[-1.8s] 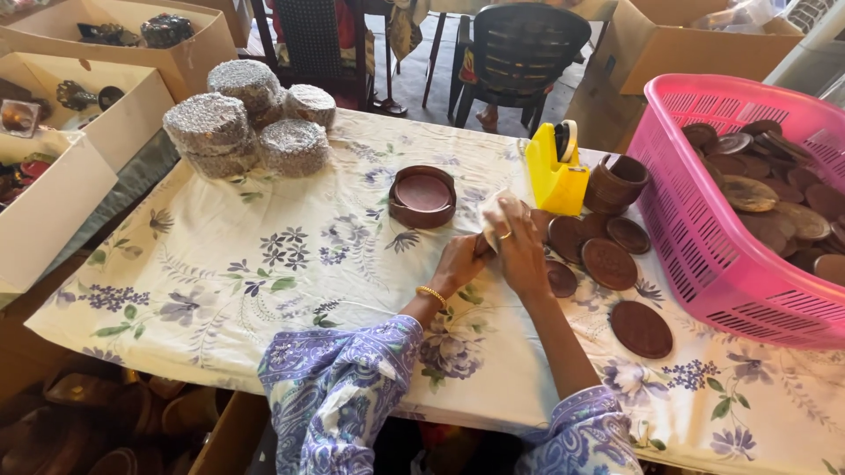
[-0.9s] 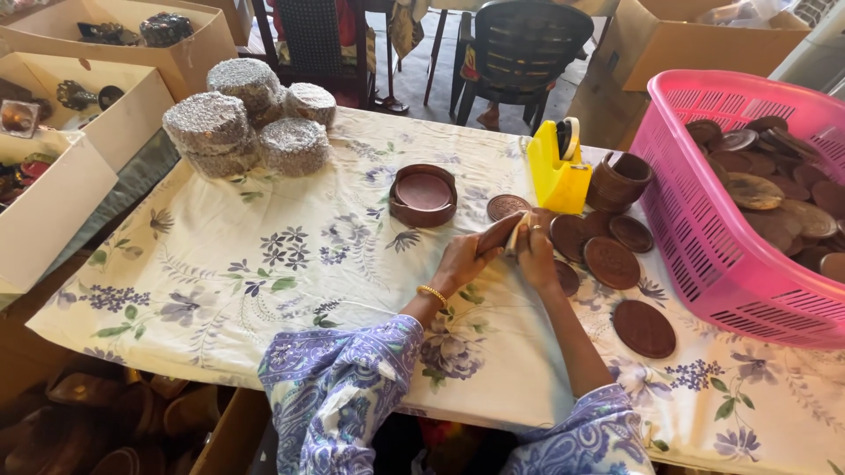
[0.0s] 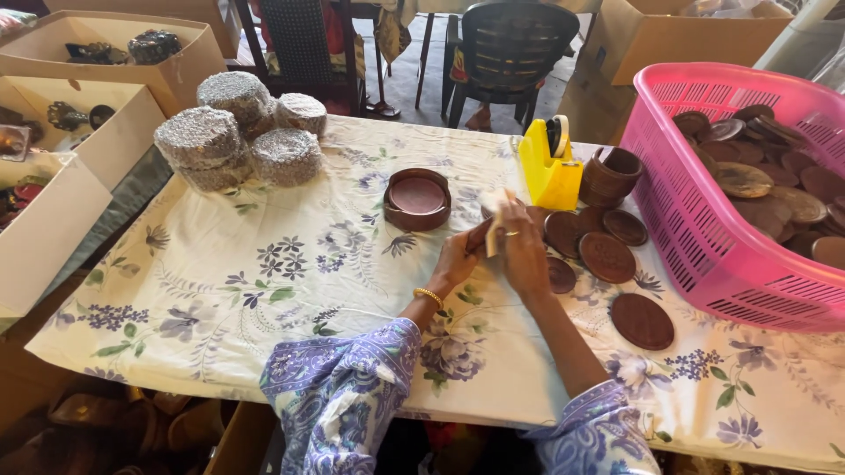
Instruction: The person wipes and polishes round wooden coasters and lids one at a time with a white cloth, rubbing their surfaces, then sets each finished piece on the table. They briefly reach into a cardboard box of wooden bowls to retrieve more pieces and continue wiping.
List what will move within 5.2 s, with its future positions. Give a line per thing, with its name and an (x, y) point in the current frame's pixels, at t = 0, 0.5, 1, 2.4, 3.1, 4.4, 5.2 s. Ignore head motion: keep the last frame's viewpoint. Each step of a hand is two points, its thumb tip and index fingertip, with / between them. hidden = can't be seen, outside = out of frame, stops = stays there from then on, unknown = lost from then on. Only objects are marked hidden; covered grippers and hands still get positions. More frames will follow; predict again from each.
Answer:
white polishing cloth: (495, 216) (491, 216) (494, 215) (482, 216) (483, 221) (514, 237) (513, 232)
left hand: (484, 246)/(487, 229) (485, 244)/(484, 236) (488, 247)/(485, 236) (478, 251)/(477, 247) (478, 250)/(476, 248) (492, 249)/(487, 241) (495, 249)/(486, 241)
right hand: (497, 233)/(500, 204) (502, 220)/(497, 201) (498, 229)/(499, 210) (484, 237)/(473, 213) (485, 250)/(476, 218) (518, 230)/(520, 213) (518, 220)/(524, 218)

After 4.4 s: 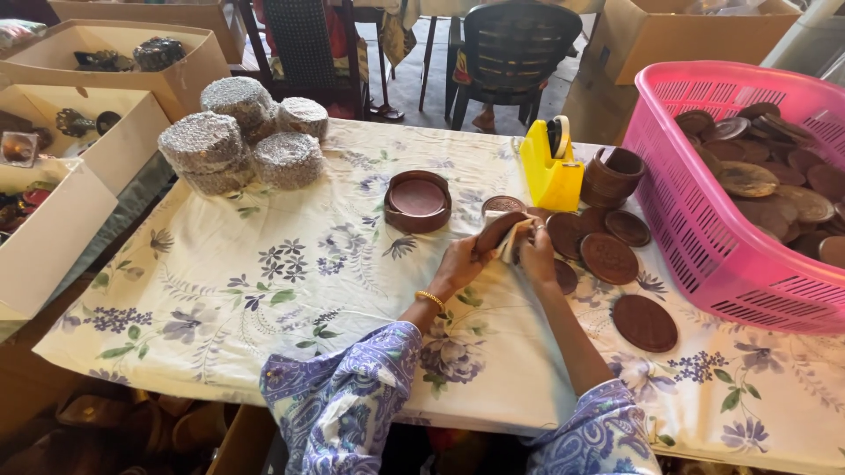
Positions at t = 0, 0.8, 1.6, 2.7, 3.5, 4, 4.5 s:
round brown wooden coaster: (496, 232) (485, 233) (475, 233) (476, 242) (475, 245) (485, 237) (478, 241)
white polishing cloth: (516, 237) (514, 232) (497, 206) (467, 217) (481, 223) (509, 232) (488, 220)
left hand: (494, 250)/(488, 241) (496, 249)/(488, 241) (451, 218)/(480, 221) (473, 235)/(483, 234) (491, 265)/(484, 228) (494, 263)/(487, 229) (489, 258)/(488, 245)
right hand: (520, 230)/(522, 213) (519, 220)/(525, 217) (468, 244)/(476, 206) (474, 240)/(455, 221) (497, 239)/(475, 215) (508, 230)/(508, 209) (494, 243)/(480, 210)

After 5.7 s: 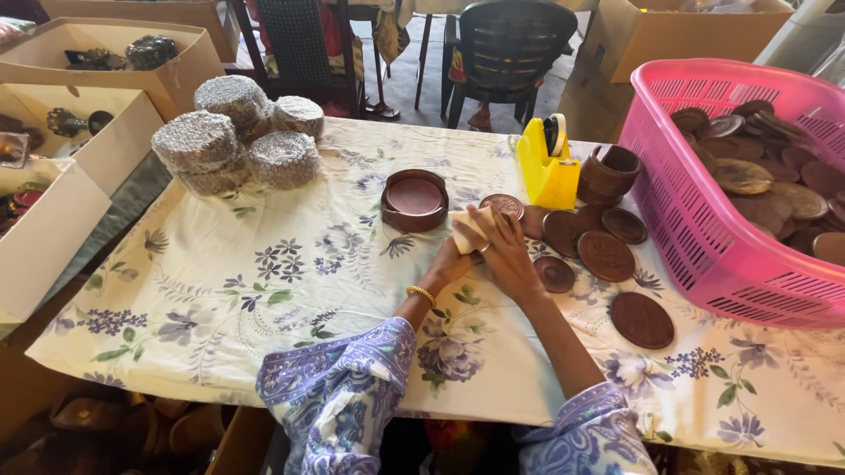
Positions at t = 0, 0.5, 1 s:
white polishing cloth: (467, 231) (503, 231) (484, 220)
right hand: (481, 242)/(463, 216) (499, 229)/(504, 213) (486, 231)/(483, 203)

